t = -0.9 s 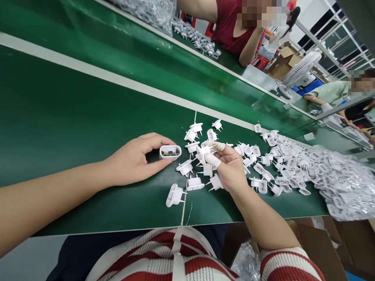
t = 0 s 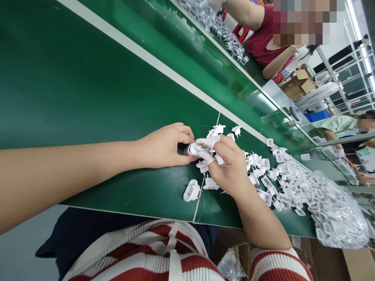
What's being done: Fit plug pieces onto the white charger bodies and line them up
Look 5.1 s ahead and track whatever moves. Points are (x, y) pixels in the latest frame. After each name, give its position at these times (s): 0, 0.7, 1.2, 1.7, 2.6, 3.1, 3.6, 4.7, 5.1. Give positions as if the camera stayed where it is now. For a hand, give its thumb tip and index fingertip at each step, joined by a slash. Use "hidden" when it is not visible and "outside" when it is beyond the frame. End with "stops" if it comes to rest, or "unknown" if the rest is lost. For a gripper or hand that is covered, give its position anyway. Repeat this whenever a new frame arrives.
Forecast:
white charger body: (189, 150) (187, 149) (189, 151) (203, 140) (203, 158) (202, 153) (202, 152) (203, 158) (230, 137)
white two-pin plug piece: (197, 149) (195, 148) (195, 149) (205, 126) (208, 138) (206, 133) (209, 167) (213, 140) (250, 128)
left hand: (198, 157)/(194, 155) (197, 155)/(193, 154) (198, 157)/(192, 154) (208, 150)/(206, 142) (201, 141)/(220, 165) (203, 141)/(217, 156) (194, 160)/(224, 137) (206, 136)/(221, 155) (208, 136)/(199, 125)
right hand: (210, 152)/(201, 152) (209, 150)/(199, 149) (206, 149)/(201, 152) (202, 158)/(225, 121) (199, 171)/(219, 147) (202, 167)/(220, 143) (208, 158)/(218, 142) (206, 166)/(210, 143) (227, 147)/(228, 125)

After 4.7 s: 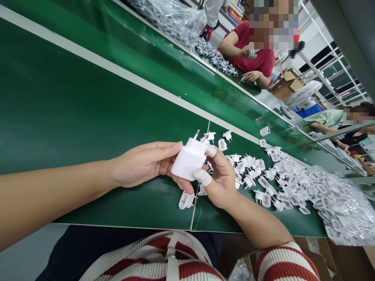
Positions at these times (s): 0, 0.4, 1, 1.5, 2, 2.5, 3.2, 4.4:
white charger body: (187, 163) (205, 143) (214, 90) (245, 103) (245, 103) (245, 103) (245, 103) hidden
white two-pin plug piece: (196, 146) (212, 133) (220, 84) (255, 98) (255, 98) (255, 98) (255, 98) hidden
white charger body: (265, 131) (265, 131) (265, 131) (265, 131) (260, 123) (205, 163) (182, 160) (178, 161)
white two-pin plug piece: hidden hidden (241, 155) (260, 163) (261, 159) (249, 166) (188, 157) (187, 158)
left hand: (187, 143)/(205, 159) (193, 143)/(187, 134) (193, 93)/(185, 84) (237, 116)/(233, 101) (247, 123)/(242, 119) (193, 164)/(188, 154) (189, 167)/(187, 164) (190, 166)/(187, 162)
right hand: (193, 170)/(196, 149) (217, 152)/(215, 131) (241, 159)/(235, 148) (263, 159)/(256, 151) (266, 157)/(263, 151) (252, 167)/(249, 158) (193, 156)/(188, 151) (198, 156)/(194, 164)

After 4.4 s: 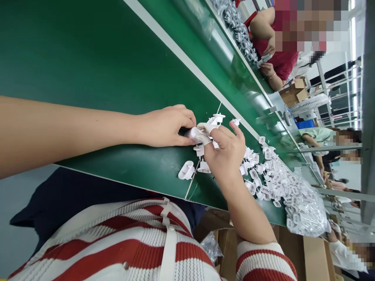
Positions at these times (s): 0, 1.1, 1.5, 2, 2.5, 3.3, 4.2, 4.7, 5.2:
white charger body: (190, 133) hidden hidden (267, 155) (227, 139) (204, 52) outside stops
white two-pin plug piece: (197, 134) (225, 135) (226, 133) (219, 125) (214, 121) (204, 41) (244, 34) stops
white two-pin plug piece: hidden hidden hidden hidden hidden (213, 141) (231, 141) stops
left hand: (198, 143)/(193, 139) (216, 149)/(208, 156) (212, 137)/(211, 152) (213, 135)/(206, 169) (211, 134)/(203, 135) (204, 66)/(196, 37) (221, 137)/(223, 129) (218, 142)/(237, 135) (222, 144)/(231, 139)
right hand: (208, 135)/(203, 142) (203, 157)/(216, 136) (204, 157)/(213, 139) (205, 169)/(216, 137) (205, 150)/(215, 130) (216, 153)/(207, 139) (229, 145)/(235, 131) (228, 148)/(237, 132) (243, 146)/(232, 141)

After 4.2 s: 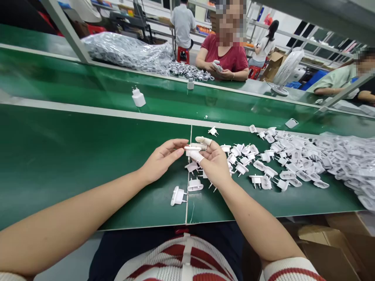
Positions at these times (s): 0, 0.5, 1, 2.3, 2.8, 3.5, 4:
white two-pin plug piece: (193, 150) (188, 151) (184, 152) (182, 151) stops
left hand: (185, 151)/(189, 143) (183, 157)/(189, 144) (179, 157)/(185, 149) (176, 151)/(178, 148) (177, 152)/(179, 154) (178, 154)/(177, 156) (175, 151)/(181, 154)
right hand: (188, 154)/(195, 139) (187, 157)/(192, 141) (189, 151)/(191, 149) (186, 153)/(187, 147) stops

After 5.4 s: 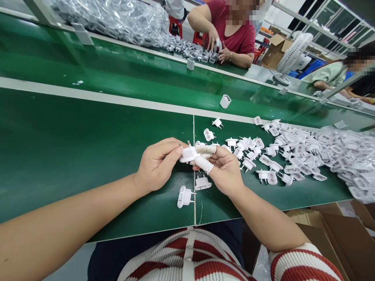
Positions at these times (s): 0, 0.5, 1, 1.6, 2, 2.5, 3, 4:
white charger body: (225, 101) (225, 101) (225, 101) (207, 97) (186, 146) (167, 166) (164, 165) (159, 169)
white two-pin plug piece: (188, 155) (188, 156) (205, 154) (211, 143) (210, 141) (176, 158) (169, 162) (171, 163)
left hand: (181, 147)/(188, 157) (181, 148)/(189, 157) (185, 118)/(187, 114) (205, 102)/(201, 97) (185, 146)/(175, 132) (179, 171)/(179, 160) (179, 172)/(177, 166) (179, 171)/(175, 168)
right hand: (193, 160)/(195, 150) (186, 169)/(195, 153) (206, 158)/(205, 151) (211, 153)/(204, 146) (210, 142)/(211, 131) (182, 158)/(179, 152) (178, 162)/(172, 156) (173, 160)/(178, 159)

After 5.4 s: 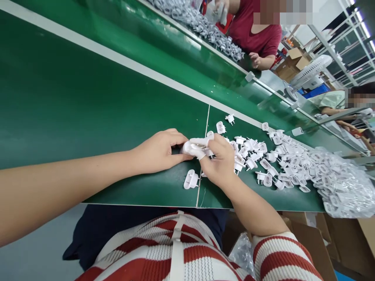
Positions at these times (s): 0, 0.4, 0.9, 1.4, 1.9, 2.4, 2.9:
white charger body: (187, 148) (189, 150) (191, 145) (191, 141) (187, 144) (183, 146) (182, 146)
white two-pin plug piece: (193, 148) (212, 134) (215, 132) (225, 127) (201, 137) (185, 143) (182, 143)
left hand: (194, 156)/(191, 152) (193, 160)/(195, 144) (189, 154)/(197, 154) (191, 148)/(197, 148) (191, 156)/(192, 141) (188, 151)/(186, 150) (187, 152)/(184, 150)
right hand: (192, 146)/(192, 146) (208, 132)/(213, 128) (212, 129)/(216, 126) (223, 125)/(225, 122) (198, 136)/(203, 130) (188, 142)/(187, 139) (184, 143)/(183, 140)

